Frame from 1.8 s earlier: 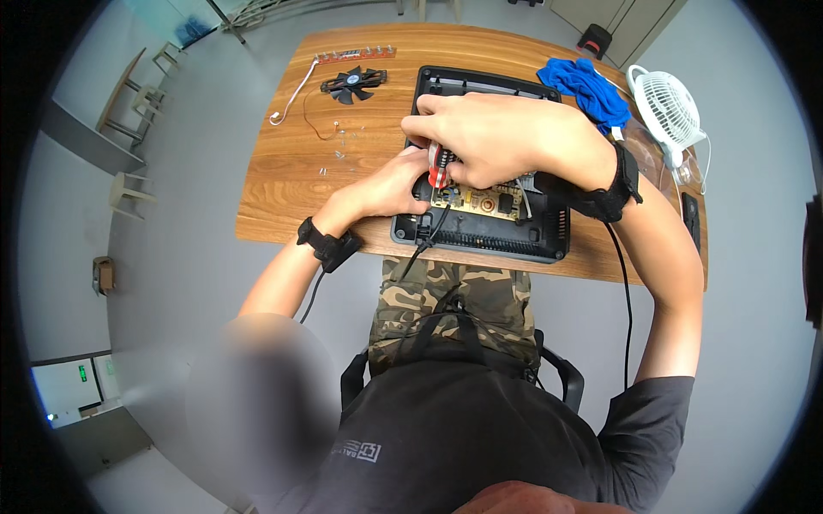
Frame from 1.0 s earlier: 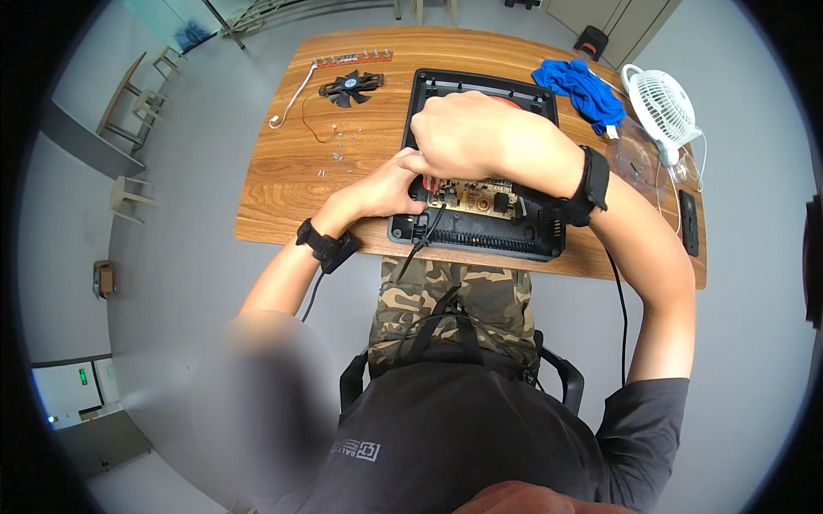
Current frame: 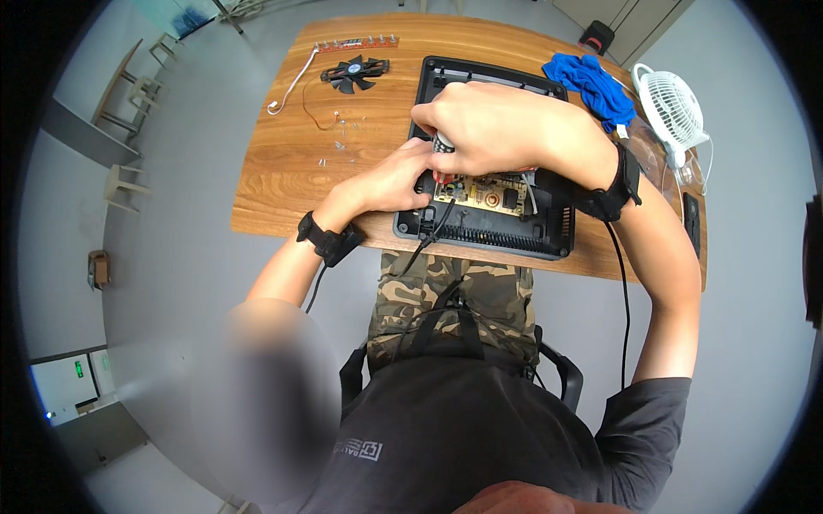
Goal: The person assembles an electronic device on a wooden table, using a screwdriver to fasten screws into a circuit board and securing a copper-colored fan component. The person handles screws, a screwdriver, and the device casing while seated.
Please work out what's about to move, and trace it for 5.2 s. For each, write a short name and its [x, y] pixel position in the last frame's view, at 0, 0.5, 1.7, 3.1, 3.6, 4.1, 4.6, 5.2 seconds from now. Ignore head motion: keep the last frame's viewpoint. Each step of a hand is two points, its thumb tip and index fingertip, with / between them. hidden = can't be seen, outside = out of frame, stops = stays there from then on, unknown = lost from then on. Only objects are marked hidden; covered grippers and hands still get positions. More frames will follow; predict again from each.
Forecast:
red and black screwdriver: [442, 157] [444, 161] [445, 160] [495, 136] [474, 137] [488, 127] [481, 116] [483, 118]
left hand: [427, 198]/[442, 170] [430, 196]/[446, 164] [428, 199]/[437, 172] [318, 143]/[321, 136] [346, 164]/[345, 152] [352, 152]/[347, 148] [432, 142]/[435, 135] [432, 154]/[429, 148]
right hand: [443, 161]/[444, 131] [445, 163]/[449, 136] [441, 171]/[451, 135] [487, 149]/[497, 116] [467, 151]/[478, 117] [481, 139]/[495, 107] [479, 124]/[491, 91] [481, 124]/[494, 92]

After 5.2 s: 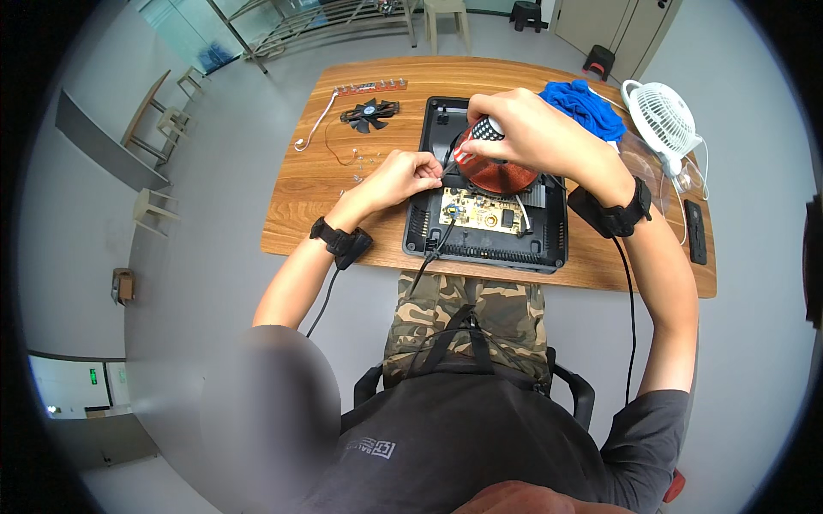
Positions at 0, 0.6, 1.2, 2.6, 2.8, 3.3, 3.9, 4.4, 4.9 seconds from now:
red and black screwdriver: [471, 144] [470, 149] [471, 154] [467, 158] [465, 159] [455, 156] [451, 163] stops
left hand: [437, 182]/[436, 177] [439, 187]/[439, 179] [438, 188]/[450, 167] [443, 226]/[457, 152] [443, 226]/[457, 153] [444, 227]/[454, 173] stops
right hand: [468, 149]/[479, 121] [467, 156]/[479, 129] [469, 158]/[477, 132] [458, 163]/[470, 136] [457, 163]/[468, 137] [448, 155]/[460, 132] [440, 152]/[463, 137] [438, 141]/[445, 115] [432, 139]/[456, 131]

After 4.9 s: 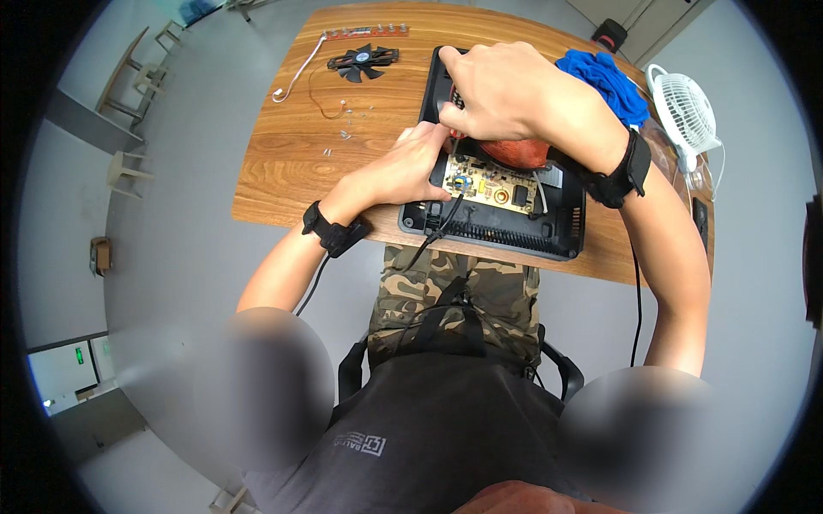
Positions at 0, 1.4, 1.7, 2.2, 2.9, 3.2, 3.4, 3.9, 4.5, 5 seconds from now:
red and black screwdriver: [457, 128] [457, 123] [461, 121] [461, 123] [462, 137] hidden hidden hidden [486, 144] [526, 147]
right hand: [445, 97]/[473, 90] [439, 98]/[442, 70] [453, 95]/[452, 63] [449, 99]/[446, 77] [457, 119]/[461, 98] [470, 125]/[477, 111] [467, 131]/[475, 114] [460, 130]/[464, 118] [493, 154]/[511, 146] [530, 157]/[545, 149]

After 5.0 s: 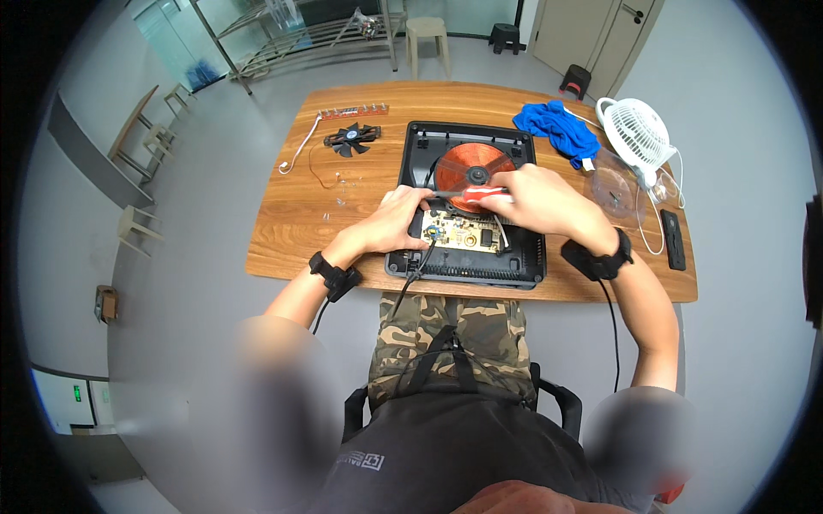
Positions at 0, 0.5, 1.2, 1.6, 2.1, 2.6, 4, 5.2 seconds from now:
red and black screwdriver: [481, 194] [578, 219] [502, 186] [445, 188] [444, 186] [435, 183] [407, 184] [420, 187]
right hand: [483, 200]/[499, 193] [585, 228]/[594, 228] [523, 199]/[524, 177] [471, 198]/[470, 181] [474, 195]/[472, 178] [468, 189]/[457, 174] [425, 182]/[431, 163] [424, 180]/[443, 163]

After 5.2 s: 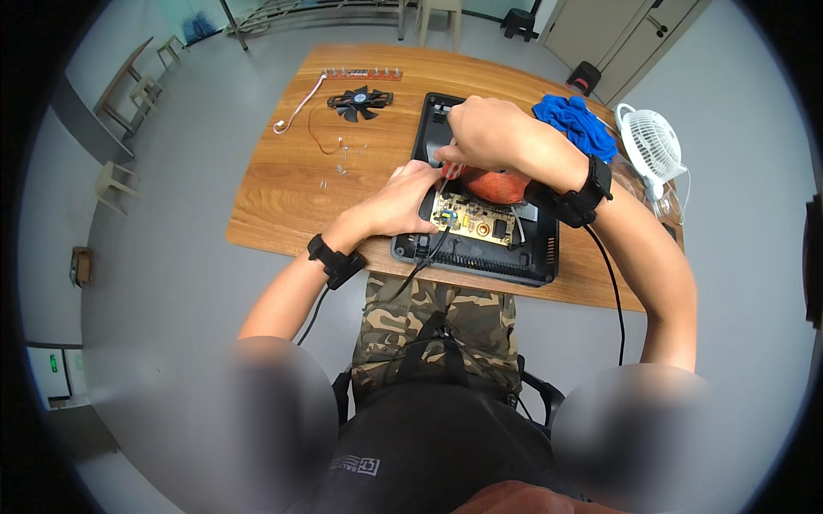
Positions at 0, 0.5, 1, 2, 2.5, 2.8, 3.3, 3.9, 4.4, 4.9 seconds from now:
red and black screwdriver: [451, 168] [494, 139] [617, 167] [579, 210] [582, 223] [582, 223] hidden hidden hidden hidden
round copper coil: [494, 184] [494, 184] [494, 184] [494, 184] [494, 184] [506, 165] [498, 164] [498, 174] [501, 185] [507, 180]
left hand: [433, 231]/[443, 178] [429, 228]/[448, 168] [429, 230]/[446, 185] [428, 230]/[446, 190] [429, 229]/[445, 191] [420, 230]/[440, 192] [417, 194]/[436, 179] [440, 185]/[434, 177] [435, 197]/[433, 185] [448, 194]/[434, 191]
right hand: [446, 159]/[468, 144] [484, 136]/[513, 128] [618, 161]/[633, 172] [571, 224]/[589, 219] [577, 202]/[601, 203] [524, 160]/[535, 144] [494, 140]/[510, 133] [485, 116]/[491, 133] [488, 119]/[489, 146] [498, 118]/[495, 146]

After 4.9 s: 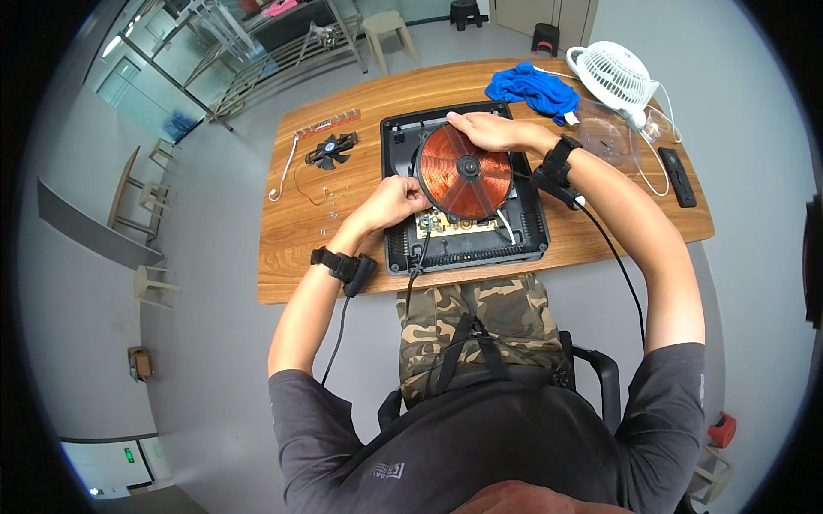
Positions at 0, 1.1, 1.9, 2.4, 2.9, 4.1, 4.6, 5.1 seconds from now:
round copper coil: [465, 170] [468, 178] [468, 182] [467, 181] [464, 181] [469, 195] stops
left hand: [431, 202]/[420, 204] [418, 209]/[417, 205] [423, 213]/[413, 209] [423, 211]/[416, 208] [424, 214]/[418, 209] [430, 226]/[428, 208] [440, 248]/[435, 216] [444, 247]/[447, 203]
right hand: [445, 117]/[459, 142] [448, 125]/[467, 152] [446, 131]/[471, 154] [444, 132]/[466, 151] [444, 134]/[468, 151] [456, 149]/[474, 160] [463, 160]/[476, 152] [485, 147]/[480, 150]

